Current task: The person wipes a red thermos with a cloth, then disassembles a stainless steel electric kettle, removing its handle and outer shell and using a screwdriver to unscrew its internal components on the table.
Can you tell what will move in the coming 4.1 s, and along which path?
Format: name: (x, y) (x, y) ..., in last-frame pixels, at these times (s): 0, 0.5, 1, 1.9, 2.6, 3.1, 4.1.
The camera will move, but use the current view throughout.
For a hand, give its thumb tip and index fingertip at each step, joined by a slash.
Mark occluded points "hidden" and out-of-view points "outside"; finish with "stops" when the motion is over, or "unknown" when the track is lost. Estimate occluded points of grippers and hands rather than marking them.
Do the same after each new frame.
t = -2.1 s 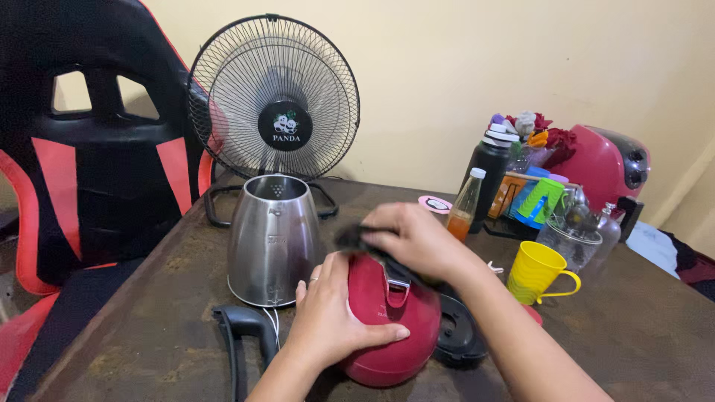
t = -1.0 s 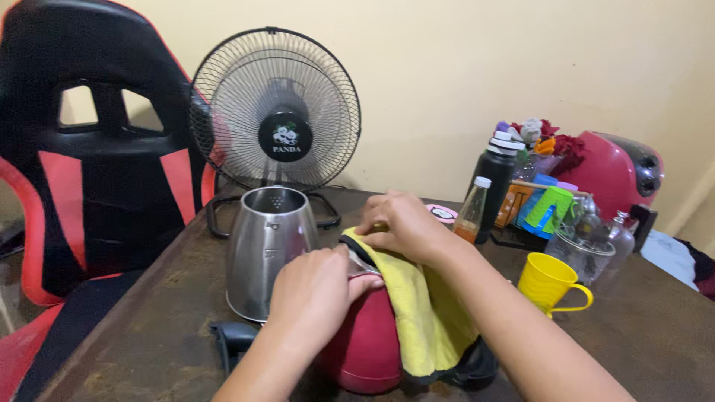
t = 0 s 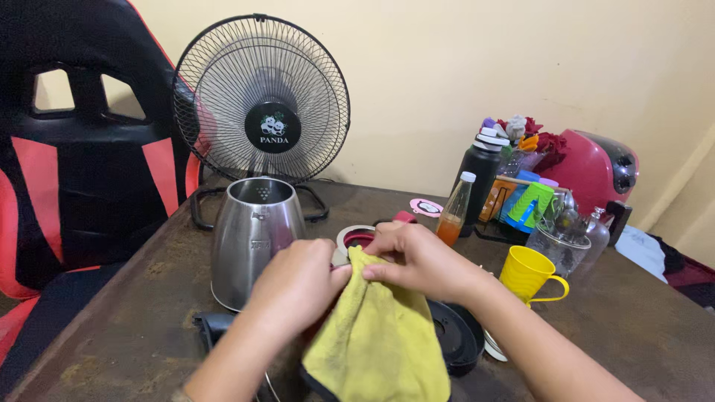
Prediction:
red thermos jug: (355, 268) (348, 310) (346, 319) (332, 319) (329, 320) (309, 322) (336, 309)
yellow and grey cloth: (378, 341) (453, 237) (403, 252) (393, 331) (384, 299) (343, 351) (420, 347)
left hand: (352, 270)/(328, 268) (361, 276)/(327, 219) (388, 287)/(346, 235) (377, 277)/(345, 224) (360, 233)/(343, 235) (358, 235)/(349, 231) (350, 241)/(358, 226)
right hand: (365, 278)/(367, 265) (471, 198)/(471, 186) (413, 214)/(398, 226) (391, 317)/(403, 298) (387, 233)/(359, 241) (354, 380)/(344, 335) (421, 321)/(435, 295)

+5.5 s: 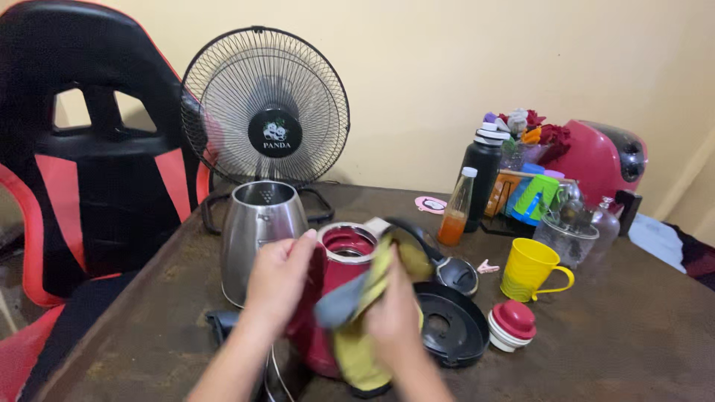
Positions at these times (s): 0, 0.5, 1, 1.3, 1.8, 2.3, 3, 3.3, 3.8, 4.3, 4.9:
red thermos jug: (330, 290) (336, 265) (368, 267) (348, 294) (337, 318) (340, 318) (341, 318) (340, 320) (339, 318) (341, 319) (341, 324)
yellow and grey cloth: (363, 307) (383, 302) (503, 243) (443, 341) (404, 361) stops
red and white thermos stopper: (511, 326) (511, 326) (511, 326) (511, 326) (517, 318) (483, 222) (343, 229) (345, 245) (346, 243) (346, 248) (337, 255)
left hand: (312, 231)/(321, 260) (271, 219)/(278, 237) (236, 179)/(212, 241) (269, 208)/(273, 234) (298, 250)/(307, 260) (297, 231)/(304, 262) (285, 216)/(296, 259) (290, 218)/(295, 260) stops
right hand: (376, 297)/(392, 253) (367, 280)/(369, 265) (435, 263)/(425, 254) (388, 313)/(382, 299) (514, 312)/(526, 294) (492, 218)/(493, 197) (375, 226)/(323, 218) (369, 252)/(323, 241) (340, 252)/(338, 233) (343, 259)/(329, 238) (331, 237)/(349, 230)

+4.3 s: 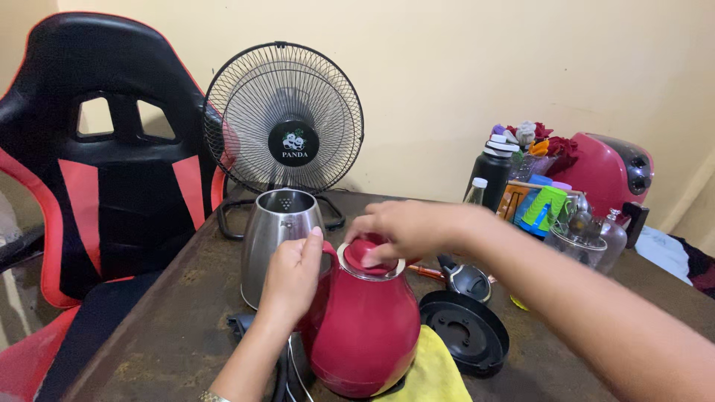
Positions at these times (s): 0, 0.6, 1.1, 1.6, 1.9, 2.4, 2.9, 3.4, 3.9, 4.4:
red thermos jug: (362, 324) (362, 329) (355, 285) (339, 243) (328, 261) (337, 267) (362, 264) (398, 260) (391, 262) (362, 303)
red and white thermos stopper: (369, 256) (360, 262) (289, 222) hidden hidden hidden hidden hidden hidden hidden
left hand: (317, 229)/(316, 266) (315, 229)/(312, 264) (234, 236)/(241, 278) (234, 241)/(259, 257) (300, 264)/(320, 281) (311, 280)/(332, 287) (318, 279)/(336, 278) (303, 272)/(303, 253) (331, 289)/(330, 288) (292, 294)/(307, 303)
right hand: (366, 266)/(351, 246) (354, 245)/(370, 238) (407, 269)/(404, 223) (398, 314)/(442, 194) (349, 299)/(407, 188) (349, 333)/(376, 234) (389, 337)/(415, 227) (404, 323)/(481, 245) (380, 316)/(462, 230) (390, 333)/(392, 280)

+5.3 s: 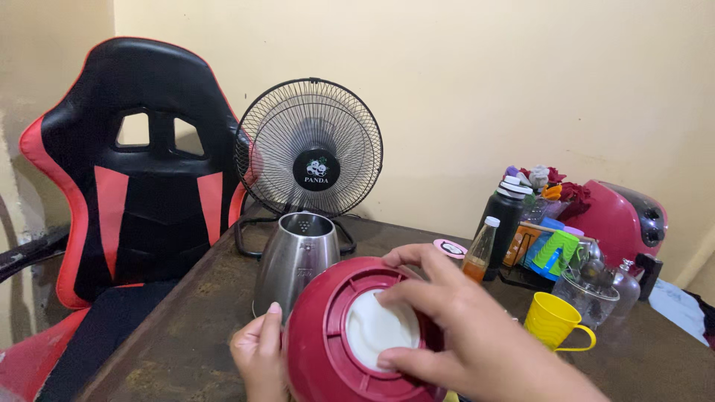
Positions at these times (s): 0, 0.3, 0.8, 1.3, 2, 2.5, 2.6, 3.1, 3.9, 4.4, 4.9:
red thermos jug: (357, 333) (354, 321) (347, 313) (370, 349) (365, 352) (349, 348) (351, 354) (370, 366) (408, 330) (427, 325) (401, 338)
yellow and grey cloth: (450, 396) (450, 396) (444, 352) (434, 355) (432, 357) (405, 351) (409, 358) (450, 364) (513, 392) outside outside
left hand: (271, 308)/(289, 329) (267, 310)/(284, 316) (267, 308)/(282, 312) (302, 316)/(310, 335) (299, 312)/(297, 342) (296, 312)/(297, 338) (298, 315)/(299, 341) (312, 322)/(301, 349) (335, 274)/(326, 299) (433, 269)/(413, 278) outside/(400, 392)
right hand: (377, 367)/(373, 308) (474, 297)/(475, 281) (466, 329)/(467, 319) (417, 359)/(433, 329) (418, 358)/(420, 324) (379, 376)/(384, 337) (384, 389)/(394, 353) (452, 367)/(437, 330) (551, 349)/(542, 336) (590, 370)/(584, 348) (485, 342)/(470, 327)

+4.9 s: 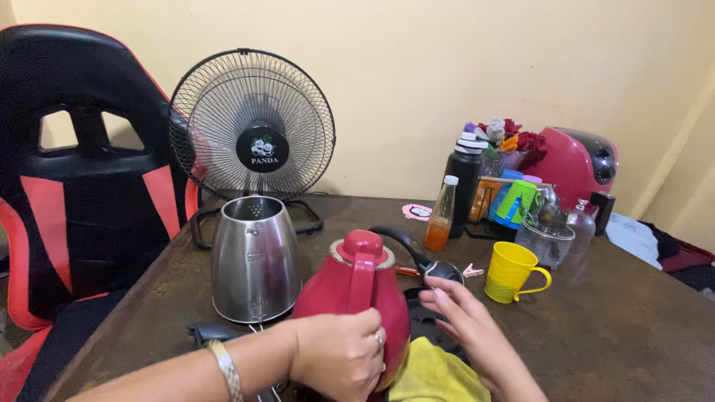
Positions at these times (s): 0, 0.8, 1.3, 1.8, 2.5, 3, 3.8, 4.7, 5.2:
red thermos jug: (355, 307) (342, 323) (328, 273) (319, 286) (315, 335) (310, 327) (300, 296) (302, 285) (327, 306)
yellow and grey cloth: (436, 376) (418, 392) (330, 375) (337, 377) outside outside (303, 358) (358, 341) (425, 306)
red and white thermos stopper: (362, 246) (346, 255) (323, 207) (317, 215) (325, 260) (305, 253) (274, 240) (271, 230) (297, 212)
left hand: (357, 383)/(358, 359) (317, 291)/(310, 285) (287, 230)/(293, 230) (279, 234)/(284, 236) (278, 269)/(283, 271) (245, 270)/(252, 296) (225, 278)/(246, 292) (209, 272)/(233, 304) (179, 253)/(206, 308)
right hand: (442, 297)/(430, 286) outside/(387, 390) (291, 397)/(294, 363) outside/(277, 364) (402, 356)/(410, 344) (364, 294)/(356, 281) (318, 388)/(325, 347) (315, 361)/(326, 322) (405, 319)/(405, 267)

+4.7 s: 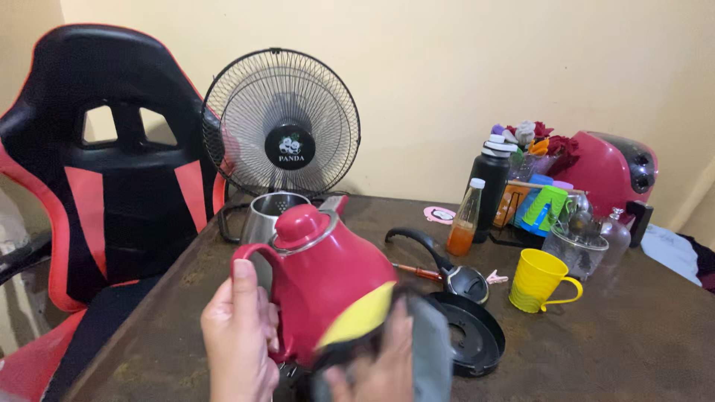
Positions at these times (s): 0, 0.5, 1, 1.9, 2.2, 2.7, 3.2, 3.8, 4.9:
red thermos jug: (330, 281) (354, 304) (377, 292) (301, 301) (310, 302) (325, 314) (333, 316) (375, 321) (357, 237)
yellow and grey cloth: (385, 341) (451, 309) (400, 349) outside outside outside (564, 339) stops
red and white thermos stopper: (301, 226) (329, 209) (318, 186) (293, 214) (305, 223) (326, 235) (330, 235) (380, 257) (363, 190)
left hand: (241, 265)/(262, 296) (217, 244)/(240, 299) (214, 222)/(245, 274) (196, 241)/(220, 271) (232, 246)/(249, 269) (259, 255)/(275, 266) (263, 253)/(281, 270) (312, 269)/(329, 269) (322, 187)/(327, 184)
right hand: (340, 358)/(351, 320) (433, 321)/(432, 269) (413, 286)/(402, 255) (309, 389)/(292, 367) outside/(348, 360) outside/(402, 388) (521, 320)/(539, 278) (404, 310)/(396, 257) (362, 212)/(367, 203)

